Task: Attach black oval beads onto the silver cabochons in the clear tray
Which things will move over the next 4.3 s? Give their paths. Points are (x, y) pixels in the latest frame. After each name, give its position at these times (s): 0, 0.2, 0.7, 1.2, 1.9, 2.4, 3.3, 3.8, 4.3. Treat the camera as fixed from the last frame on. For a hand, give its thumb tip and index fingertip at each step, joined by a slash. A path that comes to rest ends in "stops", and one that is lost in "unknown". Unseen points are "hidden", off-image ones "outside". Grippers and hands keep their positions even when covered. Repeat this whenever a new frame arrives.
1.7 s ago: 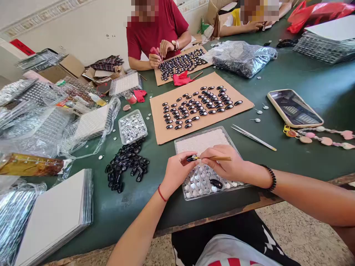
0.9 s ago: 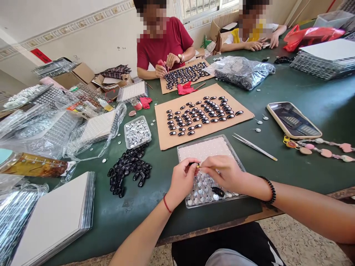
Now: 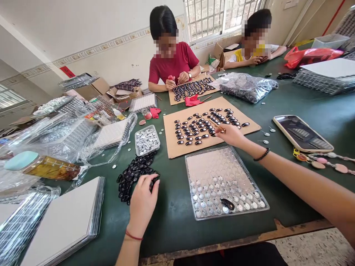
wooden picker stick: (217, 127) (214, 128) (183, 135) (158, 128) (218, 161) (221, 165) (228, 162) (239, 153) (221, 174)
black oval bead: hidden hidden (149, 195) (145, 197) (185, 162) (192, 174) (190, 172) (194, 173) (198, 173)
left hand: (159, 181)/(159, 176) (153, 190)/(150, 184) (154, 192)/(153, 189) (152, 193)/(152, 189) (196, 162)/(194, 164) (203, 169)/(199, 162) (202, 171)/(202, 166) (184, 158)/(184, 157) (208, 177)/(205, 169)
right hand: (217, 134)/(216, 134) (217, 134)/(216, 136) (185, 136)/(187, 138) (162, 131)/(164, 132) (211, 167)/(214, 172) (215, 168)/(210, 167) (218, 166)/(211, 167) (231, 154)/(220, 159) (213, 178)/(210, 177)

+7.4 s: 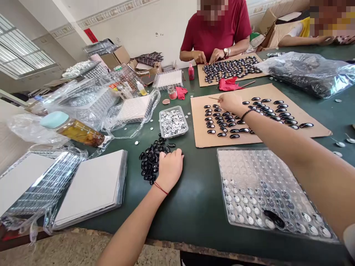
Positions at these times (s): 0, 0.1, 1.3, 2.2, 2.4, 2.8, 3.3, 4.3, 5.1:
wooden picker stick: (219, 99) (225, 99) (296, 166) outside (320, 183) (300, 185) (288, 190) (287, 87) (329, 136)
black oval bead: hidden hidden (238, 169) (244, 175) (246, 177) (246, 175) (245, 176) hidden hidden
black oval bead: hidden hidden hidden hidden hidden hidden hidden (230, 169) (238, 168)
silver cabochon: hidden hidden (267, 167) (280, 173) (266, 179) (269, 182) hidden hidden hidden
left hand: (183, 155)/(180, 156) (184, 153)/(181, 154) (249, 171)/(245, 169) (218, 148)/(212, 145) (268, 189)/(256, 177) (260, 185)/(251, 172) (258, 182)/(251, 174) (238, 175)/(233, 159) (239, 162)/(241, 159)
right hand: (221, 103)/(218, 103) (227, 103)/(224, 103) (284, 167)/(270, 165) (337, 174)/(312, 171) (294, 183)/(283, 181) (286, 187)/(275, 185) (276, 191)/(270, 189) (281, 99)/(276, 97) (327, 131)/(297, 147)

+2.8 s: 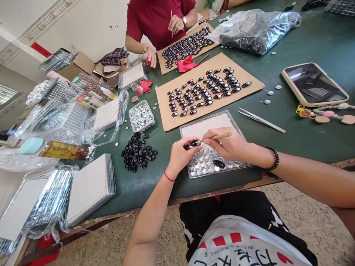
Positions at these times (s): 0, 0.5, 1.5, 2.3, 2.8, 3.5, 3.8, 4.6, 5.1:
wooden picker stick: (216, 137) (212, 144) (217, 60) (232, 95) (231, 124) (205, 142) (210, 138) (219, 127) (219, 118)
black oval bead: hidden hidden (180, 145) (187, 142) (189, 139) (184, 143) (185, 144) (185, 143) (178, 137)
silver cabochon: hidden hidden hidden hidden (212, 133) (193, 140) (193, 141) (190, 137) (196, 129)
left hand: (202, 147)/(200, 140) (201, 145)/(200, 141) (186, 145)/(182, 134) (186, 135)/(191, 132) (190, 138)/(191, 139) (191, 138)/(194, 140) (191, 140)/(194, 143) (193, 140)/(193, 134) (191, 134)/(189, 129)
right hand: (206, 142)/(204, 143) (204, 147)/(204, 148) (216, 72)/(213, 71) (226, 93)/(221, 110) (220, 130)/(216, 133) (200, 145)/(197, 142) (200, 142)/(200, 140) (208, 129)/(209, 132) (213, 116)/(210, 122)

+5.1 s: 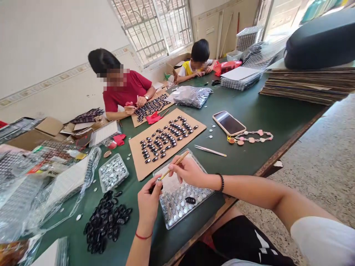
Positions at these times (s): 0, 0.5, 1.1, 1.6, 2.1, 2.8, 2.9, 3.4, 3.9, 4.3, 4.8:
wooden picker stick: (174, 165) (179, 154) (176, 175) (179, 181) (174, 187) (171, 163) (179, 140) (195, 119) (199, 112) (164, 182) (175, 170)
black oval bead: (153, 187) (159, 186) (167, 186) (169, 186) (166, 185) (169, 177) (175, 144) (197, 127) (192, 134) stops
black oval bead: hidden hidden hidden hidden hidden hidden hidden (156, 188) (151, 195) (148, 194) (145, 195)
silver cabochon: (159, 180) (161, 182) (162, 186) (165, 187) hidden hidden hidden hidden hidden hidden hidden
left hand: (161, 182)/(160, 176) (117, 176)/(113, 176) (169, 189)/(167, 183) (170, 190)/(170, 182) (166, 185)/(168, 181) (163, 185)/(164, 182) (163, 188)/(162, 183) (159, 190)/(156, 183) (149, 182)/(156, 188) (148, 185)/(150, 188) (146, 187)/(147, 190)
right hand: (168, 166)/(170, 169) (173, 153)/(174, 158) (171, 177)/(172, 183) (170, 187)/(173, 188) (167, 189)/(170, 191) (170, 172)/(167, 173) (177, 144)/(174, 144) (196, 123)/(195, 123) (194, 115)/(192, 122) (156, 190)/(164, 191) (165, 178)/(169, 179)

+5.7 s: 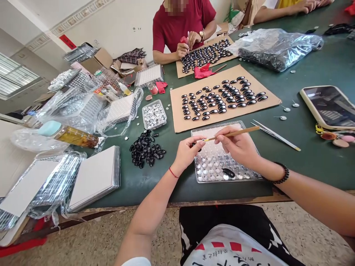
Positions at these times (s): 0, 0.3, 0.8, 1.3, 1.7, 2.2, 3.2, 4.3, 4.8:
wooden picker stick: (233, 134) (243, 127) (226, 143) (225, 143) (226, 144) (224, 136) (227, 126) (182, 114) (181, 112)
black oval bead: (194, 143) (195, 142) (197, 141) (201, 143) (201, 143) (200, 143) (217, 137) (185, 122) (186, 123)
left hand: (205, 142)/(206, 139) (163, 119)/(159, 114) (204, 144)/(203, 138) (207, 146)/(206, 139) (207, 145)/(206, 140) (210, 147)/(209, 142) (158, 135)/(157, 135) (166, 129)/(166, 128) unknown
right hand: (218, 136)/(217, 138) (227, 130)/(225, 132) (215, 144)/(211, 144) (214, 145)/(210, 144) (214, 145)/(210, 144) (214, 137)/(213, 142) (218, 139)/(216, 136) (185, 121)/(184, 121) (187, 115)/(187, 118)

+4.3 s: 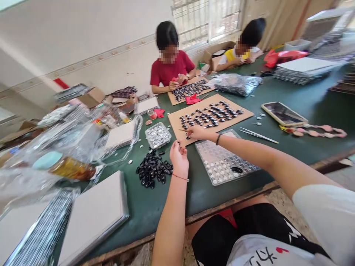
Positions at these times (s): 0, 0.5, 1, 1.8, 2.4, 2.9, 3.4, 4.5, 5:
wooden picker stick: (186, 131) (186, 128) (227, 118) (225, 143) (235, 141) (237, 148) (234, 147) (232, 142) hidden
black oval bead: hidden hidden (188, 141) (199, 144) (205, 152) (206, 154) (207, 156) (205, 155) hidden
silver cabochon: hidden hidden hidden hidden (217, 144) (216, 149) (215, 152) (219, 148) hidden
right hand: (189, 136)/(188, 136) (192, 130)/(191, 133) (223, 117)/(221, 126) (224, 147)/(229, 151) (228, 144)/(223, 147) (227, 151)/(222, 152) (224, 149)/(221, 150) (233, 140)/(227, 144) unknown

